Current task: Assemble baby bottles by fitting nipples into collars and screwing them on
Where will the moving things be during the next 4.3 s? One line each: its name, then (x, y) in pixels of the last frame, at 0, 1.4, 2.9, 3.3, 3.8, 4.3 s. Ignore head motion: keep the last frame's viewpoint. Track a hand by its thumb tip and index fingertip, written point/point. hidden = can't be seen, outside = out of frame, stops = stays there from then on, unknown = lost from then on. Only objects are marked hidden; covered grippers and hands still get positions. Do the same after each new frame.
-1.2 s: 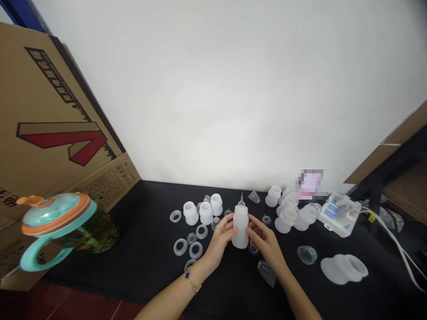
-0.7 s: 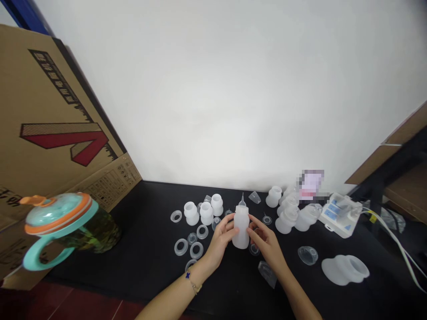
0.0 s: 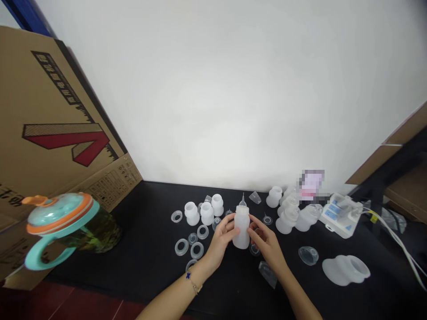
right hand: (248, 228)/(245, 216) (248, 228)/(245, 216) (249, 227)/(244, 216) (248, 227)/(244, 216) (247, 228)/(243, 216) (257, 216)/(254, 210)

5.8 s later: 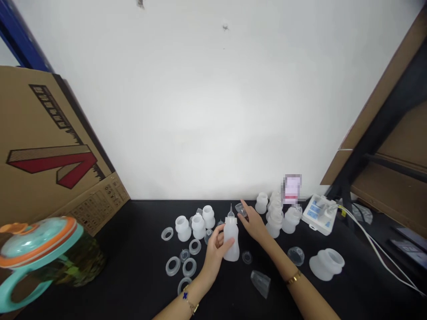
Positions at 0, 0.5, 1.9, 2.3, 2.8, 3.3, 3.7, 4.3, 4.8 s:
clear plastic bottle cap: (241, 210) (245, 217) (249, 225) (252, 225) (251, 225) (252, 226) (252, 227) (252, 228) (254, 225)
right hand: (241, 213)/(240, 199) (247, 217)/(246, 211) (251, 217)/(247, 214) (251, 217)/(244, 216) (250, 216)/(246, 218) (251, 216)/(245, 216) (252, 217)/(247, 215) (252, 217)/(246, 215) (255, 213)/(249, 216)

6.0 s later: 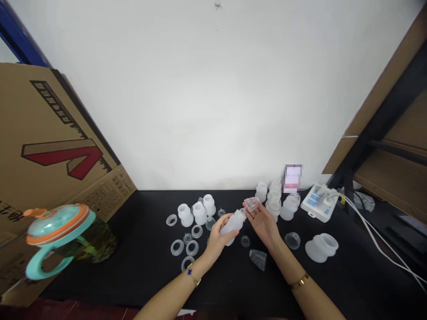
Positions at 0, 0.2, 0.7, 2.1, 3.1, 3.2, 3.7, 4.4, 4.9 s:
clear plastic bottle cap: (251, 204) (249, 205) (245, 209) (243, 211) (242, 211) (242, 211) (242, 211) (240, 213) (235, 207)
left hand: (239, 231)/(235, 216) (239, 231)/(235, 216) (238, 230)/(234, 215) (238, 230)/(235, 215) (236, 227)/(234, 215) (237, 227)/(234, 215) (238, 229)/(235, 216) (241, 236)/(235, 211) (236, 229)/(229, 207)
right hand: (258, 202)/(255, 200) (257, 202)/(254, 200) (253, 205)/(249, 201) (250, 206)/(245, 203) (249, 206)/(244, 203) (249, 206)/(244, 203) (249, 206)/(243, 204) (245, 208)/(239, 206) (238, 217)/(235, 206)

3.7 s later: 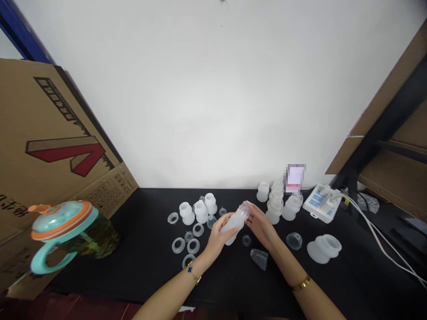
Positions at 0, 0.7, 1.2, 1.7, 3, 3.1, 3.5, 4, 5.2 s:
clear plastic bottle cap: (244, 211) (241, 212) (236, 206) (230, 203) stops
left hand: (239, 228)/(236, 215) (242, 235)/(236, 210) (238, 229)/(231, 207) (231, 223)/(226, 206) (233, 225)/(224, 203) stops
right hand: (251, 205)/(244, 203) (247, 207)/(241, 205) (239, 217)/(236, 205) (231, 243)/(233, 203) (227, 254)/(235, 204) stops

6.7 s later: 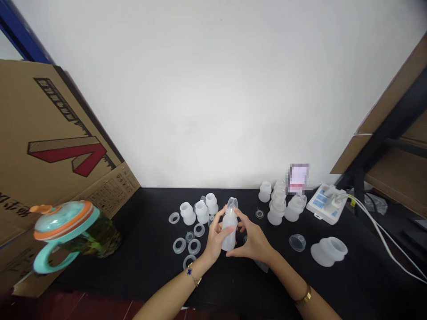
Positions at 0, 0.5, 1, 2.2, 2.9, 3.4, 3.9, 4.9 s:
left hand: (234, 226)/(226, 206) (233, 226)/(225, 207) (234, 226)/(225, 208) (235, 232)/(225, 202) (237, 236)/(236, 209) (236, 235)/(235, 210) (233, 231)/(232, 212) (241, 266)/(224, 203)

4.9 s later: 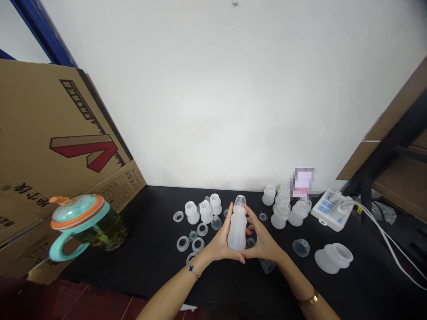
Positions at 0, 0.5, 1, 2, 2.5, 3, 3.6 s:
left hand: (244, 266)/(228, 204) (242, 263)/(230, 206) (244, 265)/(231, 208) (247, 270)/(231, 212) (248, 264)/(233, 212) (240, 246)/(232, 206) (246, 245)/(231, 206)
right hand: (238, 254)/(243, 204) (239, 260)/(244, 204) (240, 260)/(243, 206) (241, 264)/(242, 210) (241, 263)/(242, 211) (237, 253)/(247, 202) (238, 249)/(245, 201)

